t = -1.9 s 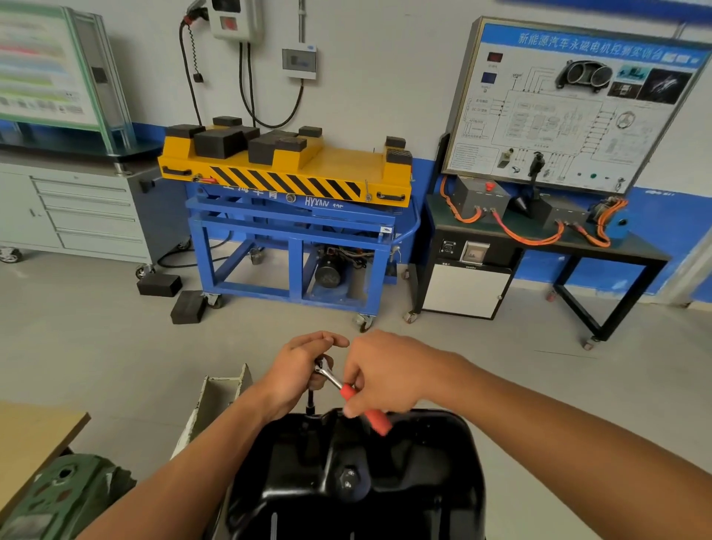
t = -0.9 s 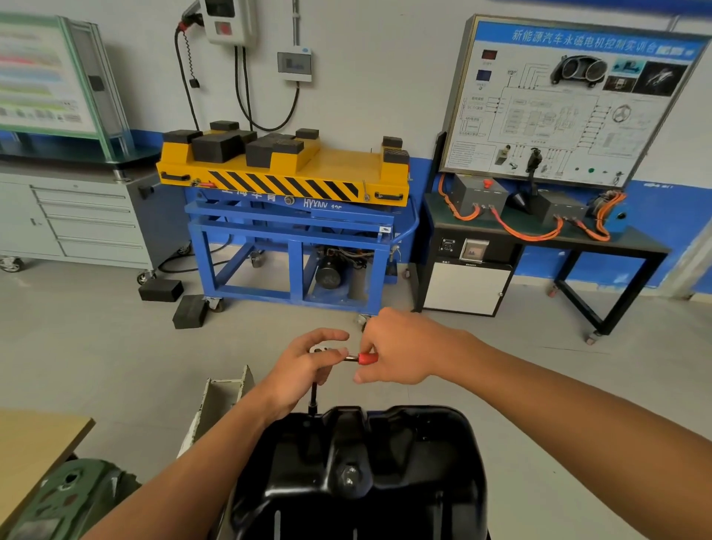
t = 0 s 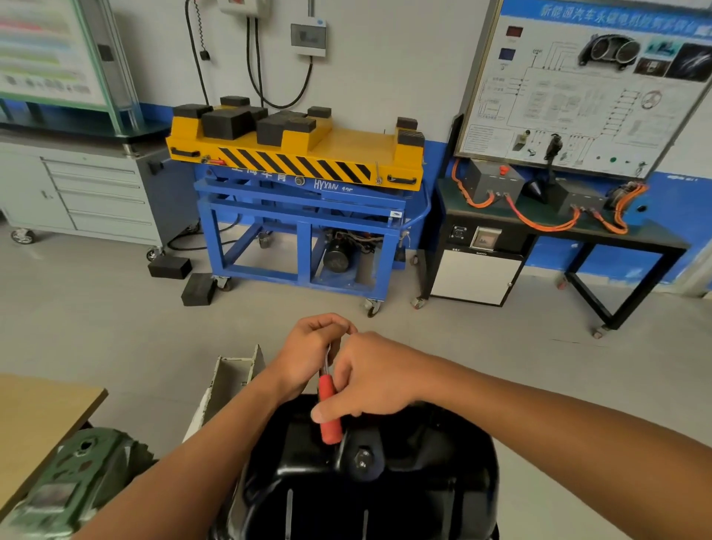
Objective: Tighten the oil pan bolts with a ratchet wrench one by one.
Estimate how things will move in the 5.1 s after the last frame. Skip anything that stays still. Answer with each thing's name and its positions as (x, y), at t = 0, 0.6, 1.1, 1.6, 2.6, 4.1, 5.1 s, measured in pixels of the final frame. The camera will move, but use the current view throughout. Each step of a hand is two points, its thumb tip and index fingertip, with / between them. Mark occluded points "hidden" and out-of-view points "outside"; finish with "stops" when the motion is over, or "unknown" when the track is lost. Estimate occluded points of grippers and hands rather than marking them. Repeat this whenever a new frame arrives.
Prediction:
ratchet wrench with red handle: (326, 382) (353, 331) (354, 347) (323, 393) (350, 325) (358, 380) (357, 325)
left hand: (344, 327)/(357, 337) (364, 320)/(373, 341) (360, 311)/(366, 333) (352, 310)/(363, 336) (372, 332)/(374, 348) (345, 304)/(365, 343) (363, 329)/(340, 361)
right hand: (311, 413)/(350, 412) (373, 315)/(373, 319) (355, 346)/(400, 343) (297, 394)/(341, 399) (368, 308)/(359, 317) (348, 397)/(388, 387) (365, 325)/(374, 320)

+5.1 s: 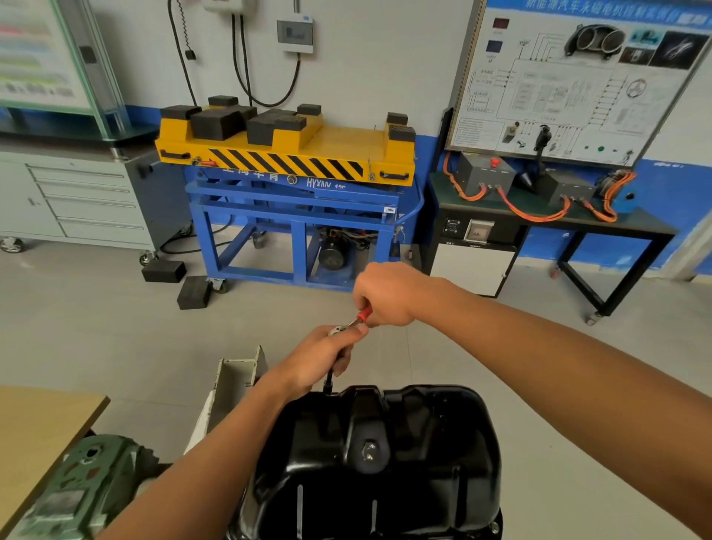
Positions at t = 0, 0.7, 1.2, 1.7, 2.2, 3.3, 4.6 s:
ratchet wrench with red handle: (358, 321) (353, 373) (369, 365) (349, 319) (358, 325) (373, 357) (345, 396)
left hand: (364, 325)/(343, 357) (348, 309)/(334, 349) (338, 309)/(331, 352) (346, 311)/(333, 355) (351, 317)/(326, 347) (347, 316)/(331, 357) (340, 335)/(347, 356)
right hand: (365, 320)/(374, 315) (348, 397)/(383, 405) (382, 385)/(397, 381) (382, 302)/(369, 311) (365, 329)/(380, 328) (374, 370)/(406, 365) (324, 380)/(360, 382)

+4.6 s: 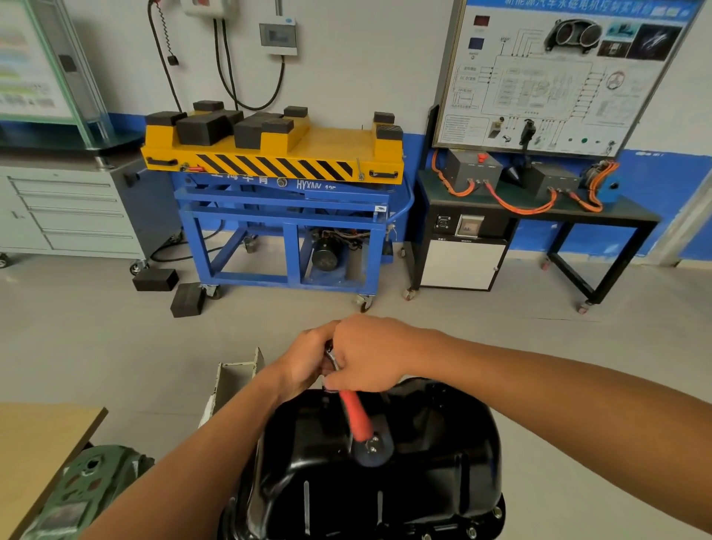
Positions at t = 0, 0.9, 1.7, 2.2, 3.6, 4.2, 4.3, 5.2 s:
ratchet wrench with red handle: (346, 393) (332, 318) (359, 356) (361, 361) (371, 328) (387, 312) (391, 312) (407, 355)
left hand: (337, 334)/(346, 354) (351, 311)/(323, 354) (343, 314)/(335, 354) (338, 327)/(338, 353) (368, 313)/(342, 358) (370, 312)/(363, 343) (373, 312)/(366, 345) (391, 322)/(376, 358)
right hand: (325, 378)/(360, 378) (346, 306)/(325, 306) (348, 361)/(383, 361) (364, 371)/(384, 365) (366, 334)/(379, 331) (386, 311)/(392, 314) (391, 311)/(394, 315) (408, 361)/(430, 362)

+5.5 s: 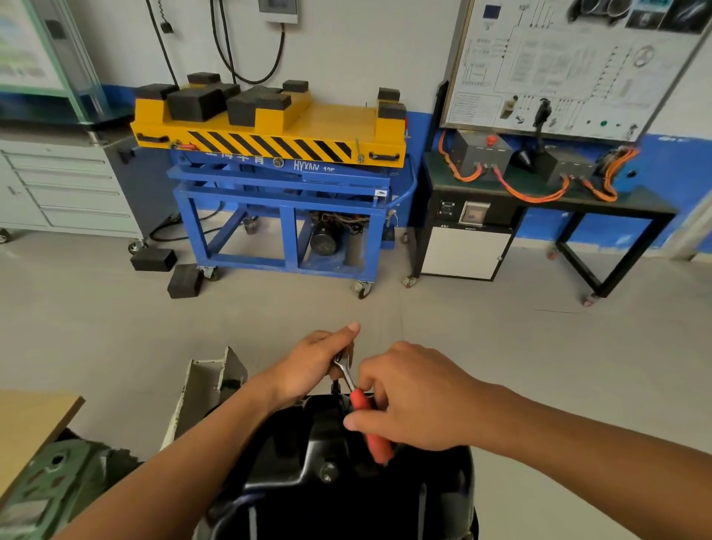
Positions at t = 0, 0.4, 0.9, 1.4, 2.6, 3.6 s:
ratchet wrench with red handle: (356, 394) (385, 369) (350, 328) (344, 389) (371, 325) (381, 385)
left hand: (359, 322)/(342, 368) (358, 317)/(339, 366) (379, 342)/(336, 374) (366, 324)/(348, 358) (377, 328)/(355, 368) (366, 330)/(349, 364)
right hand: (343, 420)/(375, 403) (395, 386)/(414, 377) (362, 308)/(361, 315) (314, 405)/(376, 408) (372, 329)/(385, 324) (372, 412)/(419, 387)

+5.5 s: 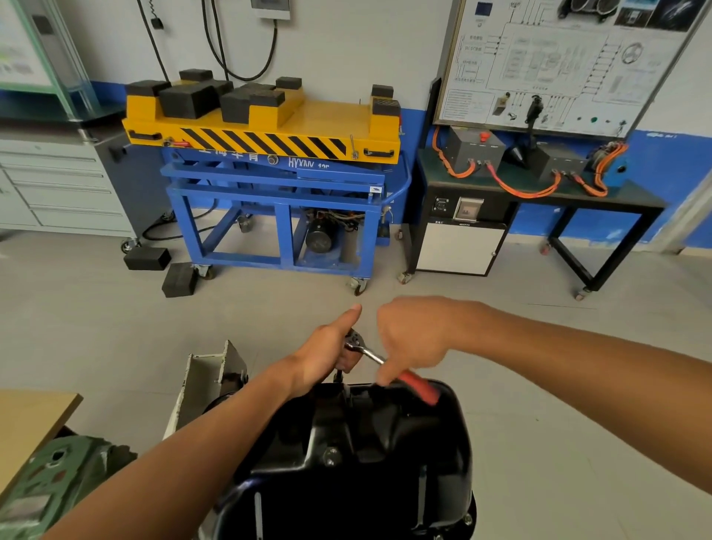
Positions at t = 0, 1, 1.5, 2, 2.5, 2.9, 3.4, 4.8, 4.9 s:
ratchet wrench with red handle: (384, 363) (380, 361) (358, 381) (353, 320) (367, 331) (354, 370) (383, 339) (352, 369) (361, 365)
left hand: (364, 304)/(349, 346) (361, 306)/(358, 353) (357, 308)/(364, 351) (363, 302)/(339, 350) (370, 310)/(358, 343) (352, 316)/(349, 344) (364, 316)/(343, 346) (352, 325)/(360, 345) (359, 321)/(364, 343)
right hand: (371, 378)/(415, 356) (354, 359)/(403, 360) (336, 396)/(379, 395) (367, 295)/(371, 300) (364, 332)/(406, 332) (337, 345)/(360, 365) (383, 349)/(401, 335) (331, 377)/(366, 367) (348, 381)/(385, 364)

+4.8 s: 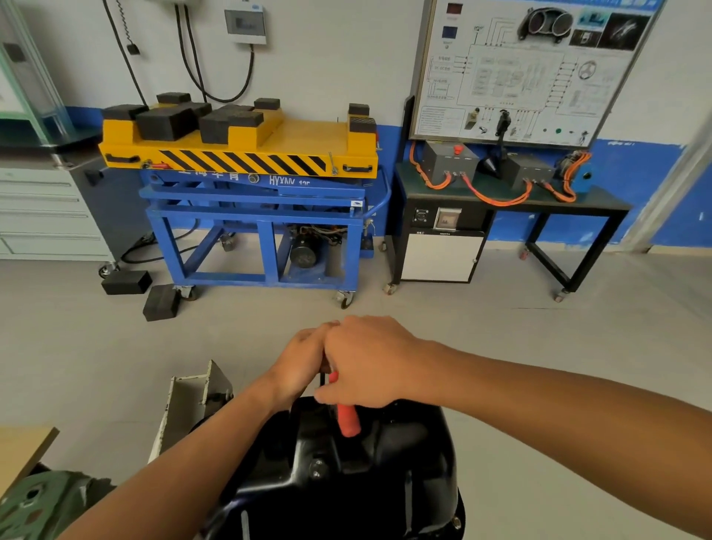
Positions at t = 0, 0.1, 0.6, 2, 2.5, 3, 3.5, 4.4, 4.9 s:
ratchet wrench with red handle: (335, 380) (344, 375) (356, 335) (360, 377) (332, 327) (340, 401) (341, 400) (334, 322) (325, 388)
left hand: (335, 337)/(343, 357) (341, 333)/(347, 354) (344, 324)/(326, 363) (338, 317)/(338, 358) (351, 316)/(321, 370) (344, 316)/(343, 359) (324, 349)/(336, 359) (350, 317)/(323, 361) (317, 341)/(314, 352)
right hand: (315, 389)/(347, 376) (331, 392)/(365, 373) (370, 336)/(368, 335) (349, 386)/(383, 369) (342, 302)/(336, 310) (313, 388)/(364, 390) (326, 392)/(336, 369) (337, 313)/(344, 310) (320, 360)/(334, 370)

